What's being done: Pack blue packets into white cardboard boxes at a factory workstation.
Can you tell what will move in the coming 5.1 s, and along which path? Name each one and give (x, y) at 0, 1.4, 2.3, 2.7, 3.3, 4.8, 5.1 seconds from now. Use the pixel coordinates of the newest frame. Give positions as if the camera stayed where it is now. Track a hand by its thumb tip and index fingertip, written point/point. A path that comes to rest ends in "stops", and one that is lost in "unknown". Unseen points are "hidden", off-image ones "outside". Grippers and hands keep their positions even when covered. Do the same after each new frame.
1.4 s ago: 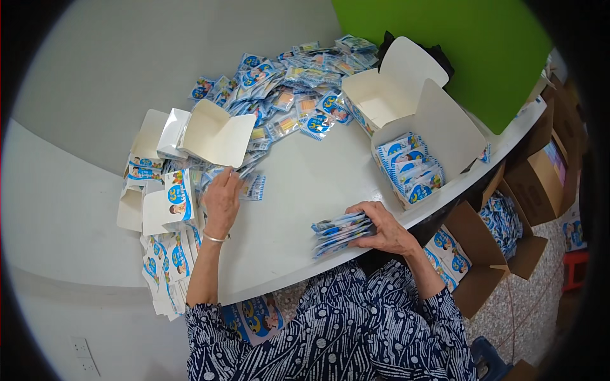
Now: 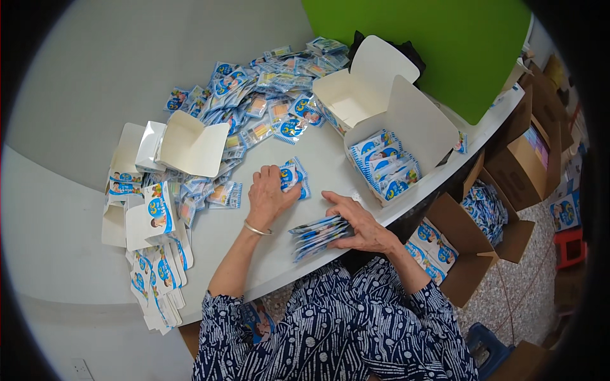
blue packet: hidden (268, 153) (266, 155) (266, 155) (288, 166) hidden hidden
left hand: (296, 186)/(279, 175) (280, 174)/(279, 162) (306, 219)/(305, 195) (231, 204)/(231, 184) (284, 174)/(281, 169) (227, 228)/(233, 210) (232, 221)/(233, 199)

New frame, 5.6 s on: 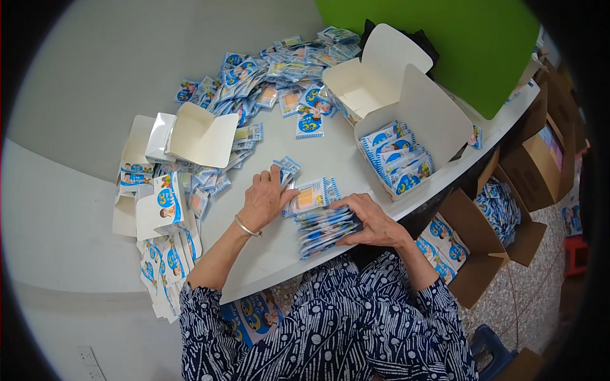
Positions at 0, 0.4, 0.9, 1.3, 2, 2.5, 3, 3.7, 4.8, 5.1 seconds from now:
stack of blue packets: (327, 230) (325, 231) (323, 230) (322, 226) (321, 227) (329, 217) (344, 221) (406, 145) (421, 148) (412, 148)
white cardboard box with packets: (398, 158) (398, 158) (398, 158) (398, 158) (398, 158) (398, 158) (398, 158) (415, 151) stops
clear-backed blue packet: (285, 177) (307, 184) (298, 169) (311, 206) hidden hidden hidden hidden hidden hidden
left hand: (291, 191)/(274, 167) (289, 200)/(294, 173) (286, 184)/(286, 160) (299, 210)/(307, 189) (286, 209)/(307, 191) (321, 248)/(318, 185) (331, 244)/(331, 195) (393, 164)/(374, 112) (410, 162)/(408, 123) (414, 165)/(418, 132)
right hand: (339, 245)/(334, 207) (338, 245)/(334, 209) (336, 241)/(331, 205) (338, 242)/(332, 200) (339, 247)/(342, 187) (337, 244)/(347, 181) (330, 249)/(344, 185) (411, 204)/(420, 188) (408, 194)/(413, 179) (414, 193)/(421, 177)

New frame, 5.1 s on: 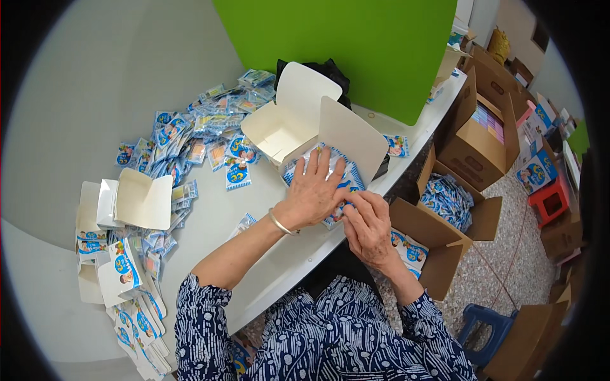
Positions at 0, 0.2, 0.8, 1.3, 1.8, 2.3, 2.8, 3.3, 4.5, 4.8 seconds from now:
stack of blue packets: (332, 179) (321, 175) (298, 140) stops
white cardboard box with packets: (334, 181) (324, 181) (298, 144) stops
empty white cardboard box: (278, 130) (278, 130) (278, 130) (250, 120) (258, 207) (215, 203) (299, 226) (292, 222) (323, 228) (321, 228)
small stack of blue packets: hidden hidden hidden hidden hidden hidden hidden hidden (211, 181) (233, 163)
left hand: (342, 192)/(340, 160) (343, 193)/(343, 159) (202, 195)/(181, 176) (231, 147)/(232, 140) (243, 249)/(238, 235) (207, 246)/(204, 241) (263, 254)/(260, 237) (271, 146)/(255, 131) (215, 181)/(205, 176) (236, 171)/(228, 163)
right hand: (345, 219)/(347, 204) (337, 220)/(338, 199) (292, 253)/(293, 226) (280, 249)/(289, 206) (289, 253)/(312, 194) (322, 241)/(323, 222) (339, 195)/(336, 186) (330, 232)/(330, 206) (368, 197)/(364, 203) (367, 197)/(363, 203)

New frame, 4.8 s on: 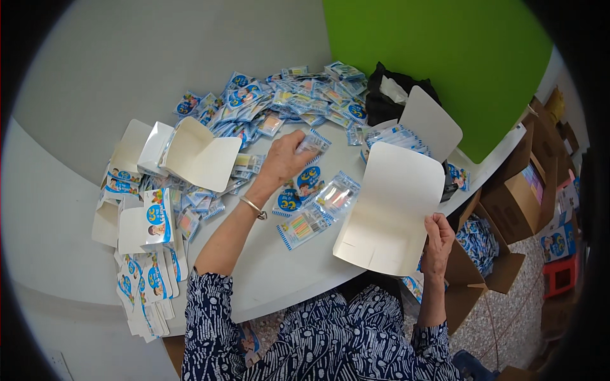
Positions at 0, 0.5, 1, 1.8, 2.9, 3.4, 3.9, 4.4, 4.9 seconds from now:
empty white cardboard box: (381, 234) (401, 236) (390, 238) (379, 240) (308, 162) stops
small stack of blue packets: (311, 146) (345, 194) (302, 175) (289, 191) (307, 239) (315, 242) (325, 253) (323, 262) (322, 234)
clear-backed blue packet: (304, 227) (304, 227) (304, 227) (304, 227) (304, 227) (304, 227) (304, 227) (306, 228) (290, 253)
left hand: (312, 155)/(305, 144) (352, 195)/(344, 185) (306, 174)/(311, 154) (293, 190)/(282, 180) (301, 250)/(300, 231) (288, 248)/(281, 219) (318, 267)/(308, 235) (299, 223)/(291, 208) (283, 239)/(269, 225)
right hand: (429, 217)/(424, 221) (448, 225)/(441, 229) (439, 225)/(433, 229) (428, 224)/(421, 228) (337, 212)/(371, 176) (322, 253)/(317, 241) (330, 270)/(329, 232) (332, 267)/(331, 247) (324, 240)/(334, 229)

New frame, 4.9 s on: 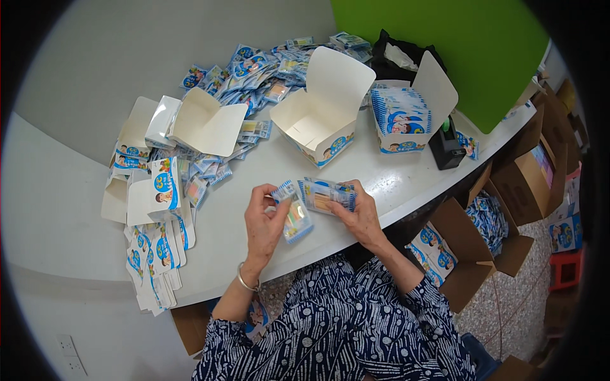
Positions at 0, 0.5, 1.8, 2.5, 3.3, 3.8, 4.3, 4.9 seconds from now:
empty white cardboard box: (205, 123) (205, 123) (185, 120) (198, 118) stops
small stack of blue packets: (328, 196) (309, 204) (300, 220) stops
blue packet: hidden hidden hidden hidden hidden (253, 172) (244, 180) (241, 152)
left hand: (288, 201)/(274, 186) (296, 193)/(292, 190) (230, 132)/(226, 122) (241, 148)/(239, 125) (281, 194)/(298, 179) (242, 168)/(248, 162) (236, 175)/(240, 164) (239, 151)/(234, 147)
right hand: (330, 202)/(340, 192) (315, 217)/(322, 193) (313, 228)/(307, 207) (311, 229)/(305, 206) (313, 230)/(306, 211) stops

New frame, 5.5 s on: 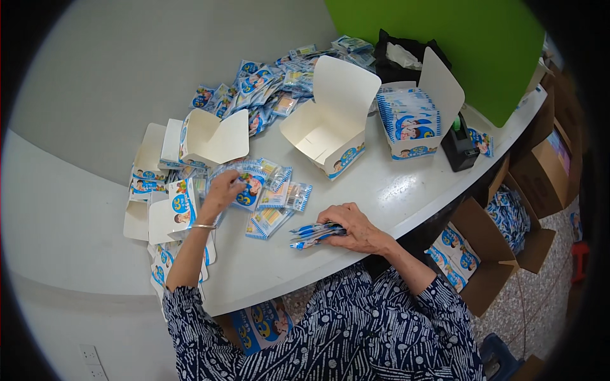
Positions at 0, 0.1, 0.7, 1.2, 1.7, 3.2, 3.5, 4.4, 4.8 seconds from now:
blue packet: (248, 189) (245, 177) (265, 176) (270, 192) hidden hidden hidden hidden hidden
blue packet: (275, 190) (275, 190) (275, 190) (275, 190) (275, 190) (275, 190) (275, 190) (263, 178) (300, 199)
left hand: (245, 188)/(240, 179) (240, 179)/(236, 167) (262, 174)/(262, 164) (260, 193)/(263, 174) (306, 223)/(309, 207) (273, 220)/(275, 208) (280, 223)/(265, 201) (264, 188)/(260, 181) (292, 200)/(288, 182)
right hand: (327, 243)/(322, 226) (327, 243)/(322, 226) (327, 243)/(323, 225) (326, 242)/(321, 222) (329, 250)/(323, 207) (331, 254)/(329, 213) stops

